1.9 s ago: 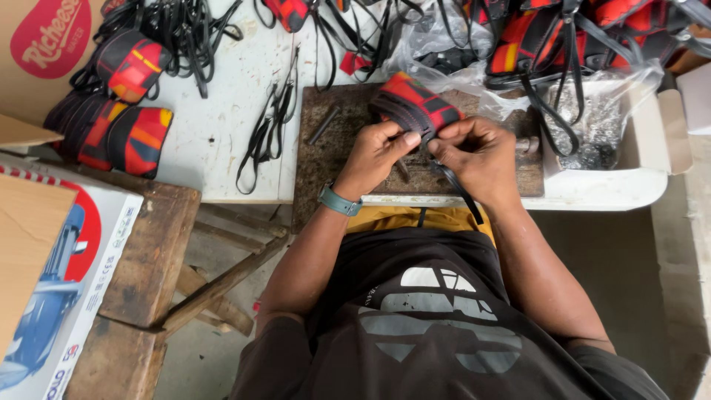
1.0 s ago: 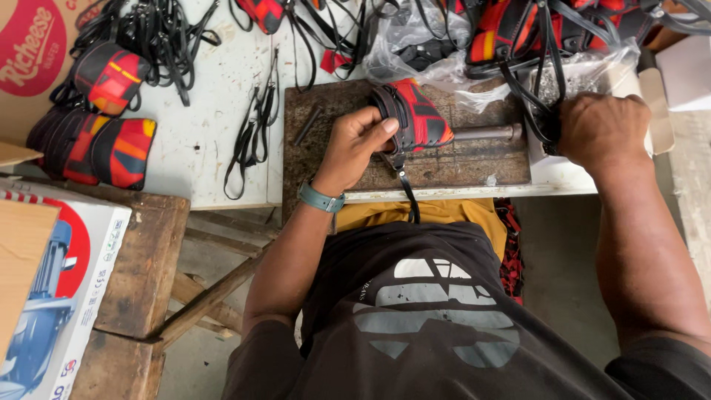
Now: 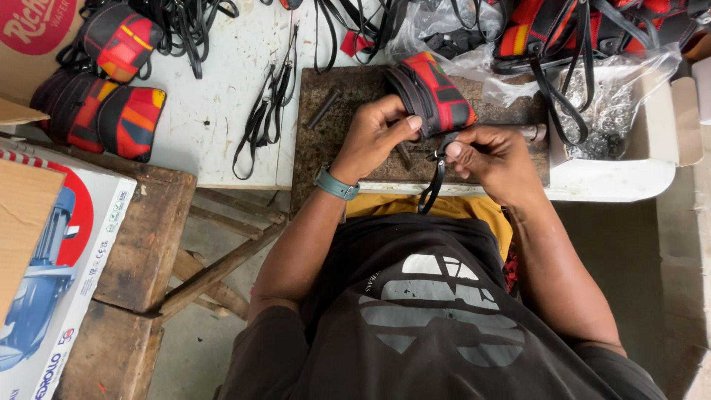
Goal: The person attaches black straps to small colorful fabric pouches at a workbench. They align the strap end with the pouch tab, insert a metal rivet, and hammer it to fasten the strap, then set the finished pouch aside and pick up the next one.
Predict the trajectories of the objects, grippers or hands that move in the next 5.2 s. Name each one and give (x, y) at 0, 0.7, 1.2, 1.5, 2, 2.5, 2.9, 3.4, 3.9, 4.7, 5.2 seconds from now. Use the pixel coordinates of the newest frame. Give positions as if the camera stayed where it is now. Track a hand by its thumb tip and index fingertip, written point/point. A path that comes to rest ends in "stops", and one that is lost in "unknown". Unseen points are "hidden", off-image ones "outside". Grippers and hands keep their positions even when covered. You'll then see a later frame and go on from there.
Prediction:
red patterned fabric pouch: (431, 96) (467, 83) (464, 85) (458, 87) (479, 67) (475, 55) (486, 50) (477, 92) (499, 110) (476, 88) (482, 131)
black wrist strap with tab: (433, 184) (482, 180) (480, 183) (458, 180) (472, 177) (498, 165) (511, 169) (522, 181) (503, 172) (476, 158) (557, 132)
left hand: (422, 118)/(425, 114) (459, 117)/(467, 111) (468, 132)/(469, 117) (436, 96)/(445, 88) (474, 110)/(480, 97) (505, 120)/(498, 113) (513, 133)/(521, 113) (492, 107)/(496, 113) (476, 96)/(492, 93) (463, 101)/(469, 92) (465, 98)/(472, 95)
right hand: (458, 144)/(456, 146) (481, 141)/(481, 148) (477, 139)/(479, 142) (531, 142)/(528, 130) (516, 138)/(538, 127) (516, 122)/(559, 98) (522, 127)/(570, 90) (527, 119)/(555, 76) (529, 100)/(546, 92) (494, 112)/(510, 82) (505, 83)/(513, 57)

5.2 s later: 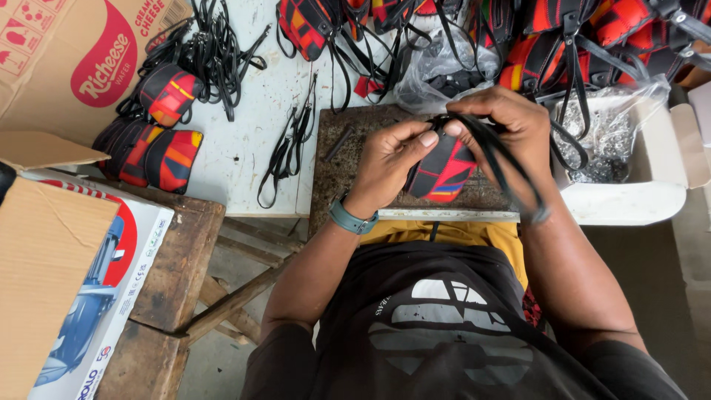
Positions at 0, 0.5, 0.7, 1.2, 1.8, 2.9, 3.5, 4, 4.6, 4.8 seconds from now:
red patterned fabric pouch: (442, 167) (443, 175) (434, 176) (411, 161) (430, 169) (444, 178) (447, 158) (438, 173) (443, 191) (443, 192)
black wrist strap with tab: (502, 167) (447, 81) (426, 73) (437, 161) (406, 92) (458, 92) (492, 109) (425, 75) (459, 83) (473, 81)
left hand: (430, 141)/(438, 137) (436, 159)/(433, 160) (419, 158)/(413, 163) (393, 159)/(392, 161) (405, 144)/(411, 144) (444, 165)/(443, 160) (453, 178)/(452, 170) (414, 155)/(423, 152) (438, 164)/(439, 171) (438, 165)/(440, 169)
right hand: (450, 130)/(455, 111) (441, 124)/(449, 123) (542, 104)/(552, 98) (578, 157)/(584, 156) (598, 148)/(601, 145) (461, 168)/(499, 153) (463, 173)/(496, 129) (464, 169)/(482, 114) (461, 193)/(441, 136) (459, 191)/(448, 144)

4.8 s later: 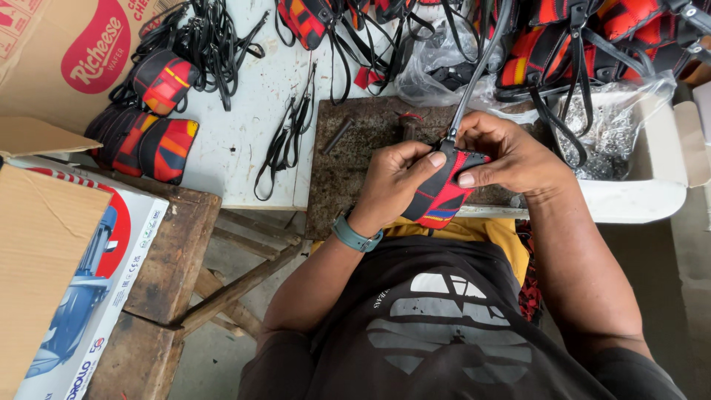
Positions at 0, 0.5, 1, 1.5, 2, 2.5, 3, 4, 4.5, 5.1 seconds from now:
red patterned fabric pouch: (444, 187) (440, 193) (426, 221) (359, 255) (332, 243) (341, 243) (344, 245) (346, 242) (352, 241) (341, 245)
black wrist strap with tab: (480, 69) (482, 77) (485, 127) (443, 212) (394, 191) (397, 191) (384, 191) (386, 184) (394, 185) (381, 191)
metal rivet punch: (337, 134) (337, 134) (337, 134) (334, 127) (295, 197) (327, 217) (328, 222) (338, 216) (341, 214) (321, 209)
metal claw hammer: (479, 163) (479, 163) (479, 163) (479, 163) (479, 163) (479, 163) (431, 158) (428, 143) (425, 134) (448, 141)
left hand: (440, 158)/(442, 162) (435, 158)/(430, 169) (422, 172)/(432, 180) (338, 130)/(333, 126) (308, 205)/(298, 190) (336, 226)/(331, 212) (334, 227)/(334, 215) (342, 227)/(337, 216) (344, 224)/(340, 211) (334, 216)/(335, 207)
right hand: (461, 186)/(450, 136) (462, 192)/(442, 136) (460, 236)/(460, 196) (384, 277)/(385, 254) (358, 258)/(352, 240) (361, 257)/(355, 241) (424, 165)/(436, 137) (472, 123)/(476, 102) (453, 153)/(462, 132) (410, 178)/(392, 158)

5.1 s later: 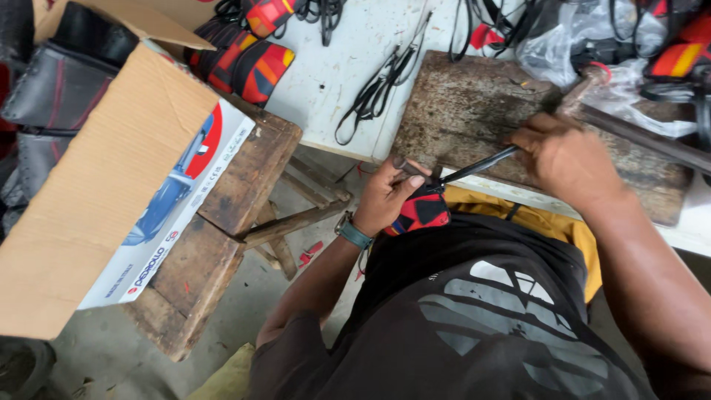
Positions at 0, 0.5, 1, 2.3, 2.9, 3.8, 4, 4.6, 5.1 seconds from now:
red patterned fabric pouch: (420, 211) (427, 215) (410, 209) (418, 194) stops
black wrist strap with tab: (480, 166) (423, 140) (385, 179) hidden hidden hidden hidden hidden hidden
metal rivet punch: (411, 169) (418, 175) (392, 170) (402, 168) (414, 171) (409, 171) (412, 170) (413, 170) (407, 173)
metal claw hammer: (628, 131) (628, 131) (628, 131) (628, 131) (628, 131) outside (646, 46) outside (571, 126)
left hand: (422, 180)/(424, 171) (438, 190)/(438, 175) (404, 190)/(402, 181) (411, 177)/(413, 168) (420, 182)/(420, 169) stops
right hand: (519, 159)/(506, 133) (469, 197)/(469, 146) (430, 227)/(427, 210) (418, 224)/(409, 201) (423, 225)/(421, 204) (656, 75)/(686, 71) (574, 105)/(586, 86) (607, 115)/(618, 90) (580, 150)/(586, 127)

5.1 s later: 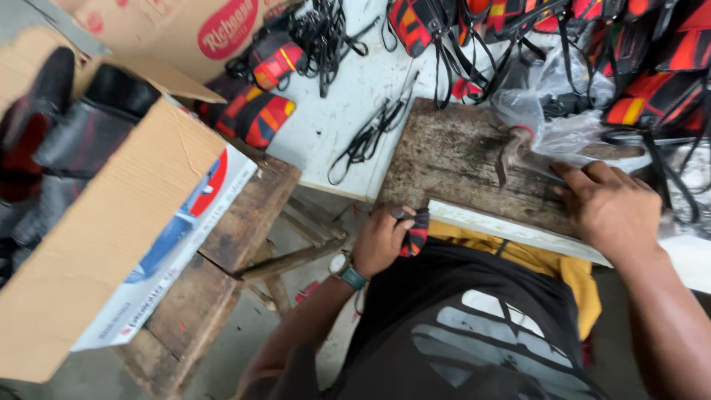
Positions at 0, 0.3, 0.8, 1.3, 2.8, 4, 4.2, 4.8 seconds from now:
red patterned fabric pouch: (414, 232) (416, 235) (405, 237) (516, 229) (513, 166) (515, 162) (511, 150) outside
black wrist strap with tab: hidden hidden hidden (506, 209) hidden (698, 196) (693, 207) (527, 38)
metal rivet punch: (400, 213) (403, 216) (389, 204) (453, 125) hidden hidden hidden hidden
left hand: (409, 222)/(409, 212) (412, 223)/(412, 214) (397, 209)/(395, 207) (465, 139)/(454, 136) (492, 159)/(489, 136) (468, 152)/(484, 139) (486, 178)/(496, 166) outside
right hand: (558, 190)/(561, 169) (512, 219)/(515, 195) (409, 269)/(406, 243) (581, 245)/(588, 230) (550, 197)/(595, 163) (616, 165)/(602, 156) (615, 161)/(604, 149) (574, 179)/(578, 158)

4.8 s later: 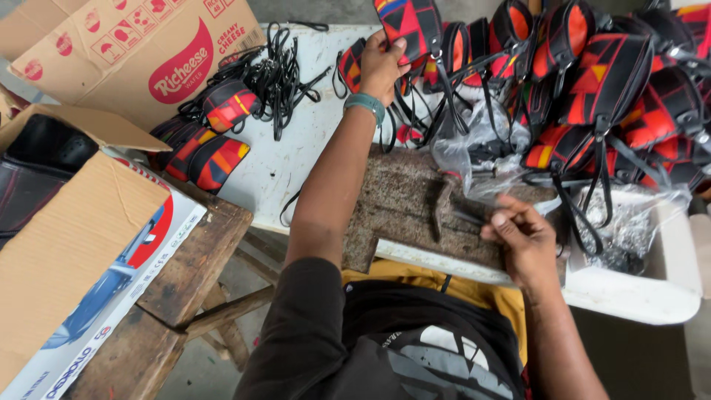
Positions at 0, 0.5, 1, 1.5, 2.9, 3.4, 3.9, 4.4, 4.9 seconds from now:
red patterned fabric pouch: (409, 24) (386, 54) (358, 75) (358, 75) hidden hidden hidden hidden hidden
red patterned fabric pouch: (219, 163) (219, 163) (218, 152) (293, 167) (303, 175) stops
black wrist strap: (489, 224) (498, 216) (482, 215) (483, 230) (482, 236) (491, 235) (495, 209) (487, 236) (452, 239)
left hand: (410, 26)/(398, 14) (404, 58)/(378, 39) (225, 131)/(173, 109) (312, 142)/(281, 131) (469, 39)/(470, 30) (433, 114)/(428, 100) (454, 228)/(455, 210) (467, 198)/(489, 188) (442, 214)/(440, 211)
right hand: (498, 218)/(500, 198) (524, 223)/(528, 215) (478, 223)/(485, 210) (470, 230)/(473, 221) (471, 235)/(470, 221) (476, 226)/(481, 210) (485, 221)/(477, 212) (494, 234)/(471, 229) (473, 243)/(454, 232)

